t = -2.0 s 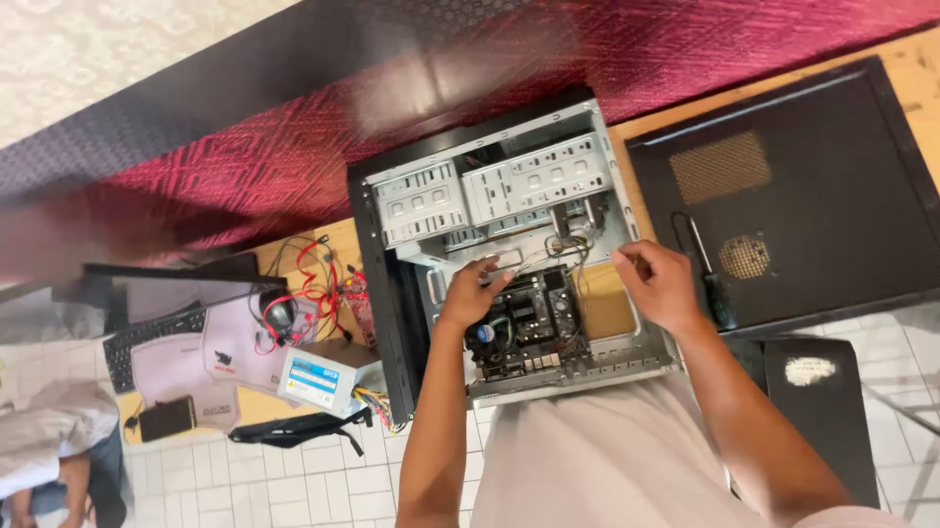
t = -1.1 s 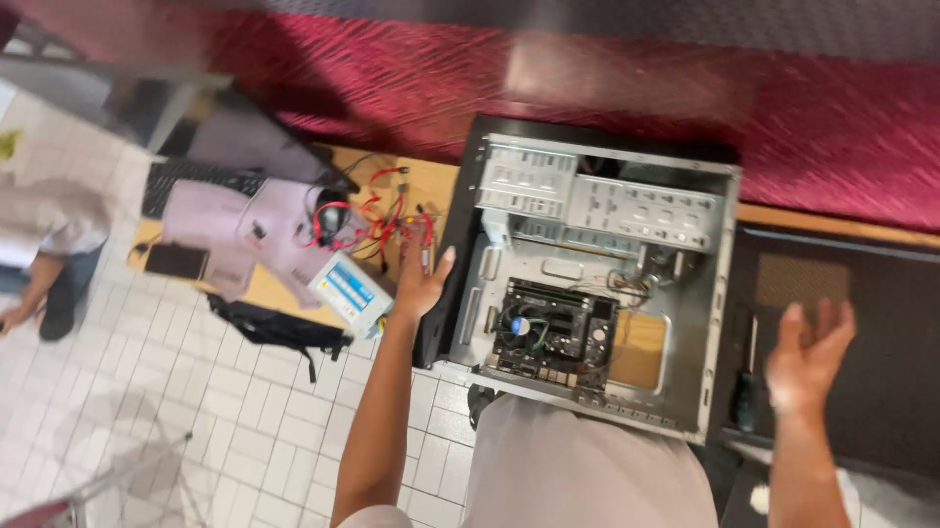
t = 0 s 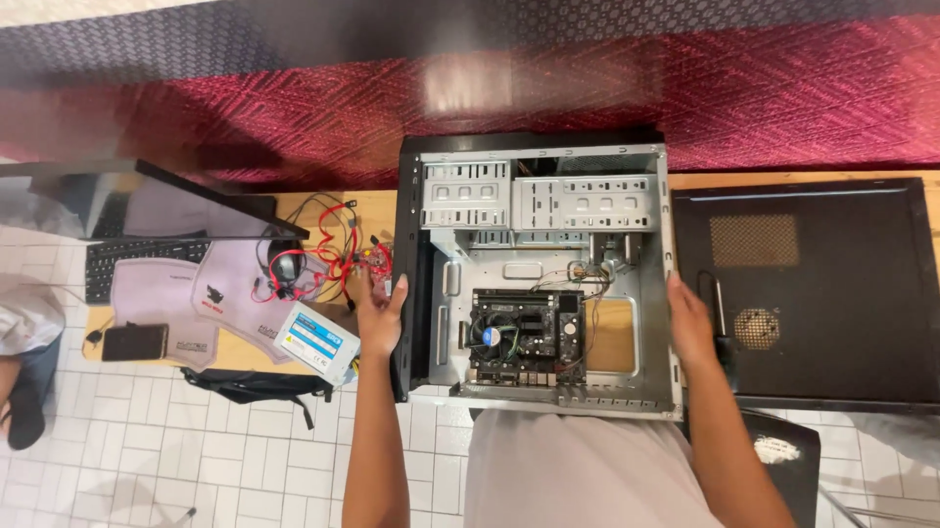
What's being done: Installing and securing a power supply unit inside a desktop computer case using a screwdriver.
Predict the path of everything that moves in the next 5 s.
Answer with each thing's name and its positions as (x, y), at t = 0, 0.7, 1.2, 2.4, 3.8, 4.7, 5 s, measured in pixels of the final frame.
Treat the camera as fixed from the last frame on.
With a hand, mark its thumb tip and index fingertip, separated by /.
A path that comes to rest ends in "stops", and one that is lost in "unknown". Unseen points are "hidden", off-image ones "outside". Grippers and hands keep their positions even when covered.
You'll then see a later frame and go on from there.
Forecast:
grey power supply unit with blue label and cables: (320, 343) (317, 338) (288, 351) (517, 319) (445, 336) (448, 334) (453, 333)
left hand: (403, 280)/(363, 265) (348, 322)/(276, 347) (308, 352)/(216, 371) (574, 386)/(536, 311) (436, 351)/(404, 340) (429, 354)/(388, 332) (428, 368)/(373, 339)
right hand: (674, 277)/(674, 281) (676, 277)/(681, 304) (667, 280)/(666, 303) (589, 282)/(571, 309) (431, 310)/(463, 318) (460, 320)/(460, 291) (469, 316)/(466, 288)

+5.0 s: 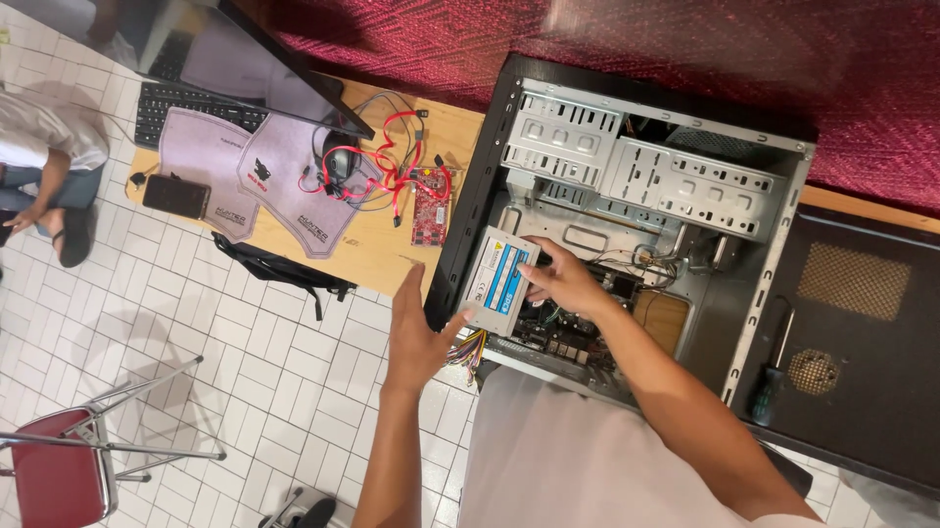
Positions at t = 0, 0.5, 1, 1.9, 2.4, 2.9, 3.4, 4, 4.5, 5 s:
grey power supply unit with blue label and cables: (501, 282) (496, 286) (498, 284) (505, 264) (507, 255) (517, 260) (505, 274) stops
left hand: (473, 313)/(422, 266) (458, 272)/(428, 252) (488, 234)/(448, 216) (516, 227)/(462, 207) (525, 232)/(483, 207) (539, 235)/(509, 203) (482, 225)/(453, 203) (481, 227)/(450, 209) (502, 221)/(453, 205) (522, 228)/(478, 199)
right hand: (523, 270)/(525, 239) (604, 449)/(638, 462) outside (583, 238)/(584, 242) (573, 243)/(572, 249) (583, 234)/(584, 240) (596, 229)/(595, 235) (512, 279)/(519, 241) (509, 280)/(519, 235) (513, 289)/(522, 239)

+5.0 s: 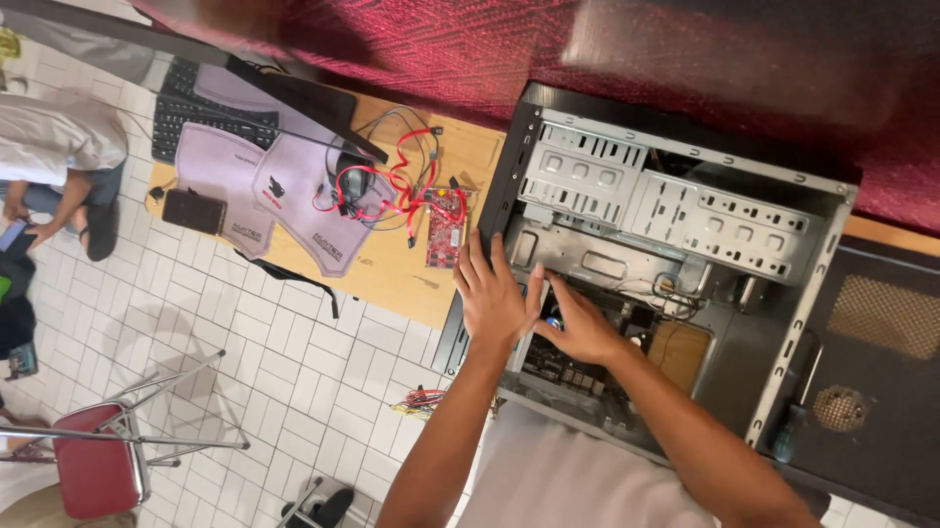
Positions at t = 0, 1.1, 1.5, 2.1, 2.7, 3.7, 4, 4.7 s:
grey power supply unit with blue label and cables: (523, 320) (507, 316) (505, 318) stops
left hand: (541, 267)/(495, 235) (489, 328)/(463, 297) (488, 327)/(463, 300) (487, 327)/(464, 298) (486, 327)/(463, 295) (483, 327)/(475, 309) (484, 325)/(473, 307) (485, 323)/(462, 298)
right hand: (531, 326)/(540, 271) (499, 302)/(517, 268) (479, 299)/(508, 270) (451, 298)/(494, 277) (465, 296)/(508, 268) (468, 285)/(502, 269) (460, 287)/(499, 272) (464, 279)/(503, 266)

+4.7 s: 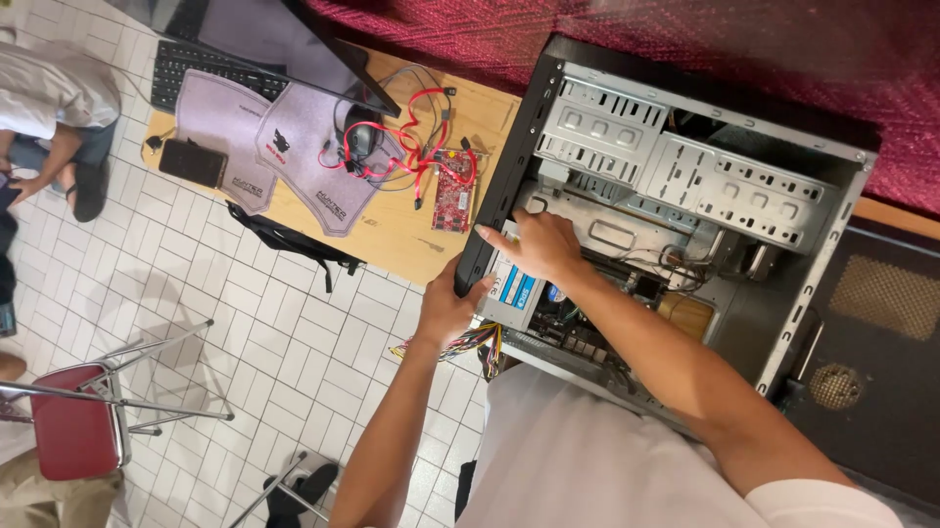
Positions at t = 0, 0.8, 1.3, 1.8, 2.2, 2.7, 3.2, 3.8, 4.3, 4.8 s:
left hand: (497, 281)/(473, 257) (486, 283)/(469, 272) (487, 293)/(477, 282) (483, 289)/(472, 281) (482, 290)/(470, 286) (483, 288)/(469, 290) (484, 288)/(468, 290) (470, 280)/(477, 264) (438, 257)/(464, 249) (468, 254)/(473, 250)
right hand: (479, 233)/(516, 226) (429, 257)/(459, 254) (433, 269)/(472, 255) (435, 265)/(469, 255) (433, 263)/(467, 255) (434, 265)/(465, 252) (435, 264)/(466, 253) (433, 255)/(471, 255) (439, 222)/(448, 244) (521, 230)/(518, 225)

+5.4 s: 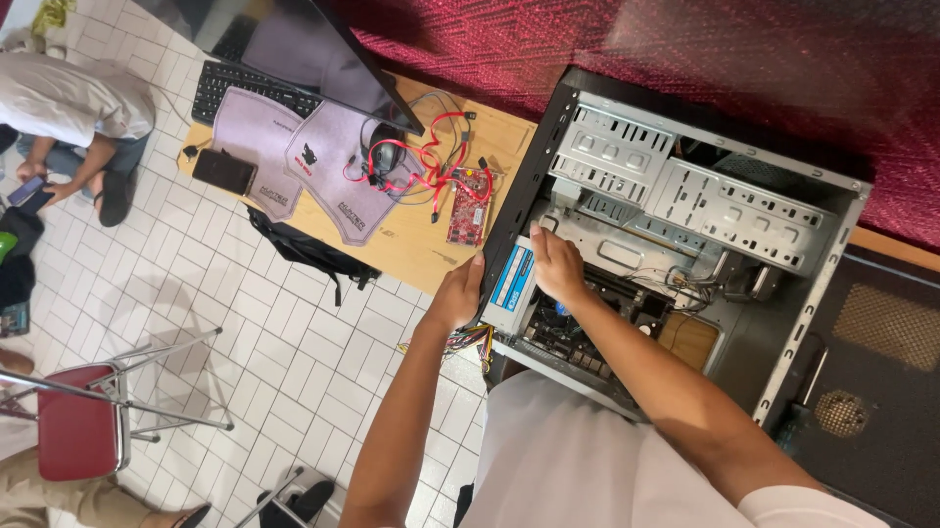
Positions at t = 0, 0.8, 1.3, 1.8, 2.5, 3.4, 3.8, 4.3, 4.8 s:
grey power supply unit with blue label and cables: (514, 283) (517, 284) (525, 281) (523, 288) (559, 277) (592, 309) (507, 381) (367, 397) (428, 372)
left hand: (477, 254)/(489, 258) (507, 369)/(457, 348) (509, 361)/(494, 374) (539, 360)/(532, 363) (543, 293)/(483, 242) (449, 321)/(449, 301) (393, 383)/(471, 298) (389, 459)/(309, 396) (371, 379)/(390, 372)
right hand: (535, 229)/(535, 256) (543, 233)/(543, 257) (552, 226)/(550, 249) (512, 223)/(535, 229) (567, 257)/(603, 242) (629, 314)/(662, 282) (556, 399)/(593, 305) (549, 311)/(485, 348) (507, 372)/(487, 335)

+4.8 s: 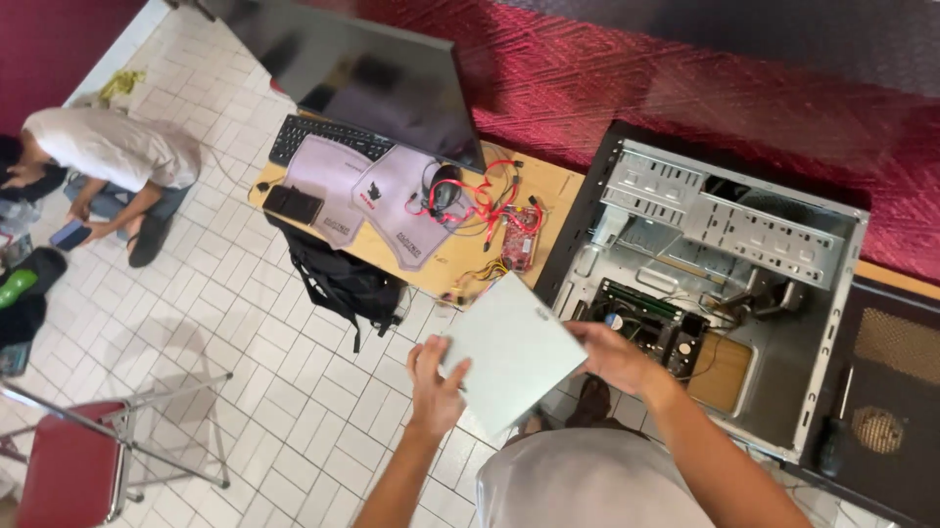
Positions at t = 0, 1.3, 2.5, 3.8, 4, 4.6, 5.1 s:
grey power supply unit with blue label and cables: (510, 352) (701, 300) (590, 302) (576, 302) (575, 299) (570, 303) (573, 311)
left hand: (442, 374)/(469, 358) (538, 320)/(508, 278) (546, 291)/(536, 278) (578, 267)/(555, 258) (573, 267)/(548, 259) (569, 268)/(545, 256) (548, 308)/(544, 302)
right hand: (580, 353)/(550, 332) (766, 314)/(754, 280) (562, 291)/(611, 295) (641, 283)/(655, 279) (679, 292)/(692, 283) (579, 256)/(579, 249) (508, 285)/(532, 288)

